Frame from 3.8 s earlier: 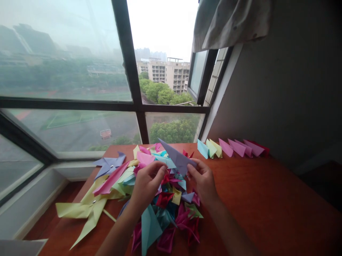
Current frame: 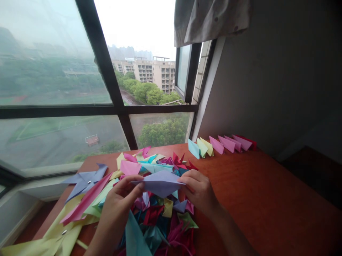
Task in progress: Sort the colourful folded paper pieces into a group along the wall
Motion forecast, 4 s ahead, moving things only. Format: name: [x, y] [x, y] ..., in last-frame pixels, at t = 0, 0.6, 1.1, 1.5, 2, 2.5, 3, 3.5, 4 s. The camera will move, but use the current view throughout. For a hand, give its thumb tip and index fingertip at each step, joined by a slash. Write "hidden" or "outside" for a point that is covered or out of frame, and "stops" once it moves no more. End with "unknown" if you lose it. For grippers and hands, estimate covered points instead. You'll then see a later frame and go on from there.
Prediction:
lavender paper airplane: [161, 183] [162, 176] [192, 152] [188, 150] [199, 143] [212, 140] [214, 144] [214, 146] [209, 150]
left hand: [146, 184]/[143, 179] [144, 181]/[141, 174] [149, 184]/[147, 179] [149, 183]/[149, 179] [149, 184]/[149, 179] [149, 184]/[149, 180] [150, 184]/[149, 180] [151, 185]/[151, 181] [139, 182]/[140, 178]
right hand: [181, 183]/[177, 184] [184, 179]/[180, 180] [201, 162]/[202, 168] [198, 156]/[200, 163] [207, 151]/[208, 155] [221, 148]/[221, 152] [221, 151]/[220, 154] [220, 152]/[219, 151] [214, 150]/[212, 148]

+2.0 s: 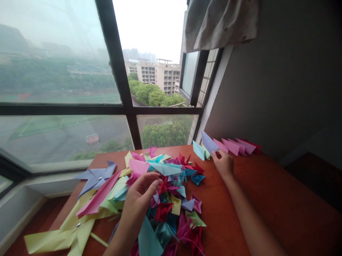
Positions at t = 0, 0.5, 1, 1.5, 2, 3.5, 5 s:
lavender paper airplane: [209, 144] [220, 142] [221, 146] [220, 148] stops
light blue paper airplane: [149, 238] [149, 238] [149, 238] [149, 238] [149, 238] [143, 241] [174, 177]
left hand: [162, 180]/[160, 176] [162, 180]/[160, 177] [162, 181]/[160, 177] [163, 181]/[162, 178] [152, 178]/[152, 175] [148, 199]/[146, 201] [157, 183]/[156, 181]
right hand: [213, 152]/[213, 157] [226, 150]/[226, 154] [226, 153]/[225, 156] [225, 154]/[223, 153] [220, 151]/[218, 150] [190, 174]/[188, 179] [199, 172]/[192, 171]

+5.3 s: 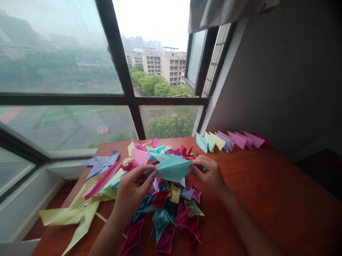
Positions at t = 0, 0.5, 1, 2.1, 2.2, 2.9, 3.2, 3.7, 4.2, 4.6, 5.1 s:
light blue paper airplane: [173, 168] [237, 132] [239, 139] [234, 140] stops
light blue paper airplane: [161, 156] [161, 156] [161, 156] [161, 156] [161, 156] [161, 156] [165, 160] [177, 156] [175, 165] [174, 166] [172, 167]
left hand: [157, 174]/[157, 171] [156, 174]/[159, 172] [157, 177]/[160, 174] [138, 168]/[140, 164] [141, 169]/[143, 165] [160, 179]/[165, 176] [158, 178]/[163, 175] [156, 174]/[160, 171] [150, 172]/[152, 173] [154, 176]/[159, 171] [150, 173]/[154, 168]
right hand: [192, 165]/[191, 168] [245, 141]/[245, 142] [247, 147]/[246, 147] [214, 147]/[211, 145] [199, 152]/[196, 151] [181, 167]/[182, 163] [179, 166]/[178, 165] [189, 164]/[188, 167] [192, 164]/[192, 165] [191, 164]/[192, 166] [189, 168]/[189, 170]

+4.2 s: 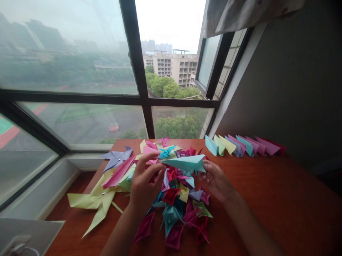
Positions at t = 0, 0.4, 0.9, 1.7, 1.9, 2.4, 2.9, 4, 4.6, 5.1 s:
light blue paper airplane: [187, 164] [186, 164] [185, 165] [186, 171] [188, 171] [194, 166] [227, 140] [264, 141] [260, 144] [260, 144]
left hand: [163, 168]/[165, 169] [167, 172]/[172, 168] [163, 169]/[166, 165] [170, 170]/[169, 169] [170, 169]/[169, 168] [173, 169]/[173, 167] [174, 169]/[172, 167] [174, 172]/[172, 171] [174, 172]/[172, 170] [154, 165]/[155, 164]
right hand: [203, 164]/[202, 166] [201, 165]/[202, 167] [199, 168]/[199, 170] [197, 172]/[194, 172] [200, 169]/[197, 170] [209, 164]/[207, 165] [230, 153]/[231, 153] [268, 150]/[267, 149] [269, 154]/[267, 152] [230, 151]/[226, 148]

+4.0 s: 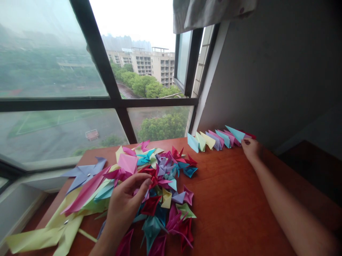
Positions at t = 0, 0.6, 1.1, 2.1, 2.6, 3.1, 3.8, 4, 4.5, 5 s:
pink paper airplane: [128, 163] [128, 163] [128, 163] [128, 163] [120, 154] [149, 163] [147, 164] [176, 172] [165, 189] [171, 205]
left hand: [152, 181]/[151, 179] [151, 181]/[150, 179] [126, 178]/[129, 177] [140, 172]/[139, 172] [125, 166]/[125, 165] [126, 182]/[131, 173] [142, 195]/[149, 180] [159, 205]/[171, 193] [144, 191]/[145, 180] [138, 193]/[145, 188]
right hand: [242, 141]/[242, 140] [243, 145]/[241, 143] [208, 148]/[206, 146] [178, 174]/[172, 174] [179, 173]/[173, 173] [178, 172]/[173, 171] [184, 168]/[176, 164] [178, 176]/[171, 169] [168, 188]/[162, 187] [170, 199]/[161, 194]

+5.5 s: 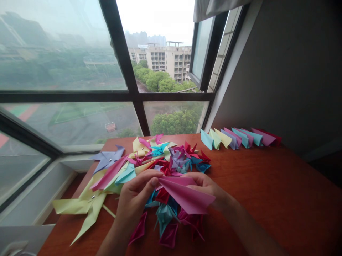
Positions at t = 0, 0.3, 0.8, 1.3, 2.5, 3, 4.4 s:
pink paper airplane: [187, 194] [185, 189] [181, 167] [193, 166] [190, 168] [185, 166] [183, 180]
left hand: [159, 178]/[161, 177] [155, 175]/[156, 173] [155, 172]/[154, 170] [172, 186]/[174, 181] [175, 191]/[177, 199] [165, 182]/[167, 185] [161, 188]/[170, 181]
right hand: [185, 190]/[175, 185] [193, 173]/[176, 179] [197, 169]/[192, 170] [199, 166]/[198, 174] [198, 164]/[198, 169] [210, 157]/[207, 154] [198, 169]/[196, 171]

